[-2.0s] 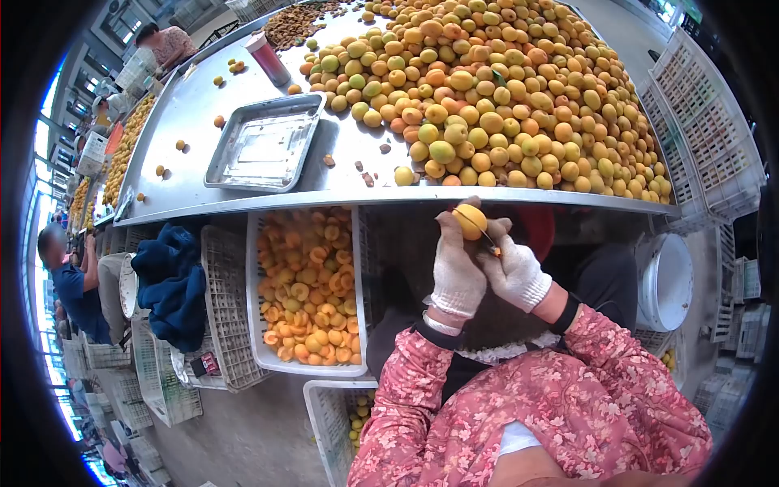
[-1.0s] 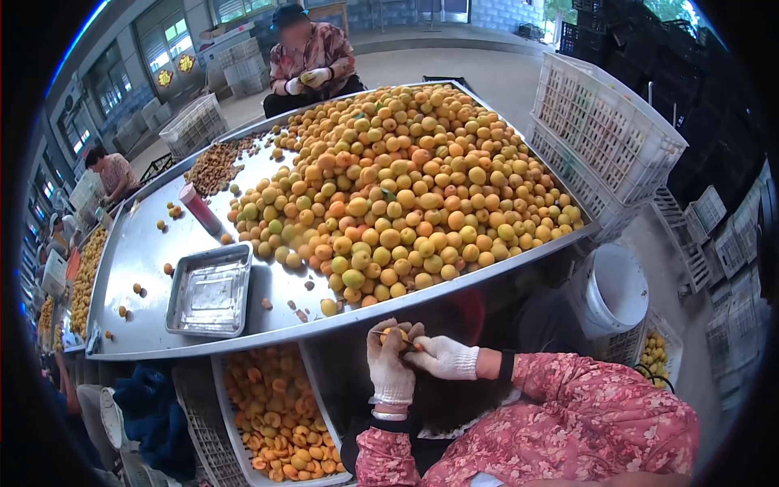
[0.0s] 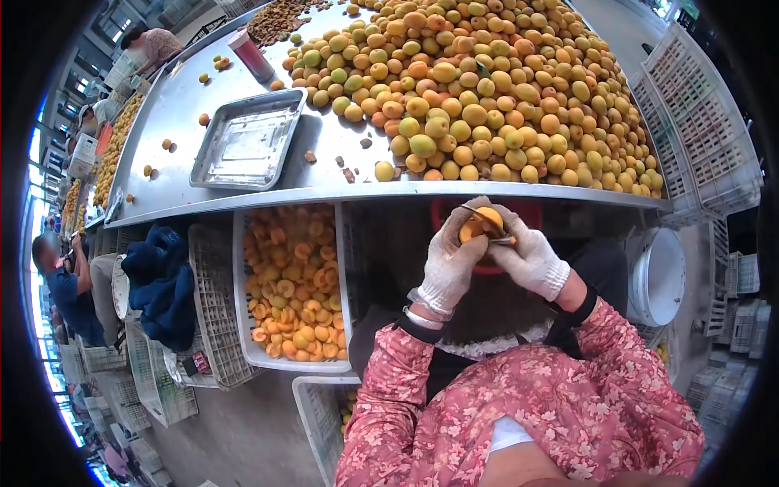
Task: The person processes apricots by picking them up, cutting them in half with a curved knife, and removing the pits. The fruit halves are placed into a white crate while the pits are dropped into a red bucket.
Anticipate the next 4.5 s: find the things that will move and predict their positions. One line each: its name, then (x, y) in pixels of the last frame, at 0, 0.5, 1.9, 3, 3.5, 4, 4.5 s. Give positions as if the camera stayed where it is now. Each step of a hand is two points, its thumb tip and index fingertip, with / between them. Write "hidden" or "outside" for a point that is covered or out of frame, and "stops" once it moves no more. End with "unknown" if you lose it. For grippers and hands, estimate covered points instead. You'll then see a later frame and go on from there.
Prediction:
curved knife with red handle: (503, 235) (545, 208) (539, 192) (461, 112) (475, 122) (490, 135) (593, 293)
yellow-green apricot: hidden hidden hidden hidden hidden (463, 153) (508, 307)
left hand: (486, 235)/(485, 204) (475, 228)/(481, 212) (481, 226)/(490, 214) (319, 236)/(342, 212) (365, 204)/(386, 191) (442, 206)/(427, 172) (528, 323)/(501, 276)
right hand: (492, 249)/(493, 202) (532, 198)/(520, 192) (543, 152)/(534, 164) (445, 129)/(447, 120) (445, 79)/(446, 63) (481, 152)/(492, 160) (594, 264)/(572, 279)

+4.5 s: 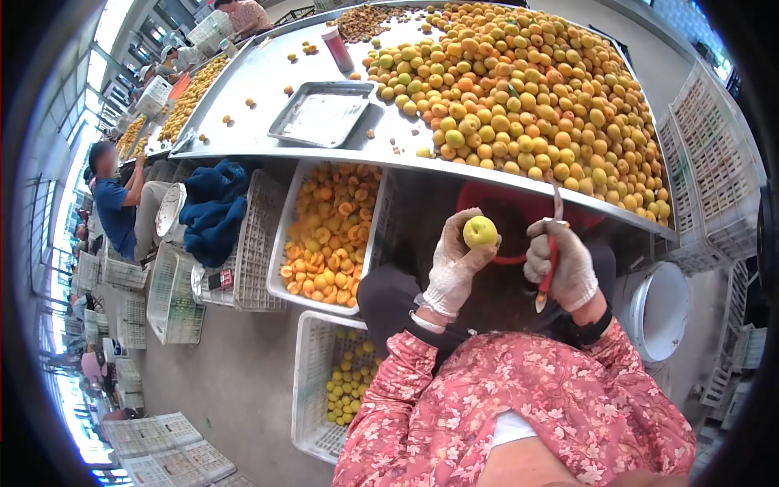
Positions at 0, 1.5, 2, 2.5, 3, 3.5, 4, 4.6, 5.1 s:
curved knife with red handle: (554, 243) (535, 292) (551, 303) (545, 317) (529, 304) (531, 308) (531, 307) (532, 310) (521, 292)
yellow-green apricot: (480, 233) (519, 309) (522, 299) (528, 306) (517, 291) (524, 302) (526, 299) (530, 298) (505, 292)
left hand: (492, 245)/(478, 212) (525, 317)/(518, 293) (536, 318)/(528, 275) (540, 325)/(534, 283) (493, 287)/(522, 272) (509, 303)/(524, 274) (511, 295)/(527, 275) (507, 279)/(549, 290) (517, 294)/(512, 273)
right hand: (555, 219)/(536, 228) (530, 303)/(526, 310) (547, 320)/(547, 321) (536, 331)/(544, 323) (526, 323)/(528, 317) (522, 327)/(527, 318) (522, 324)/(527, 313) (522, 320)/(526, 311) (516, 304)/(513, 291)

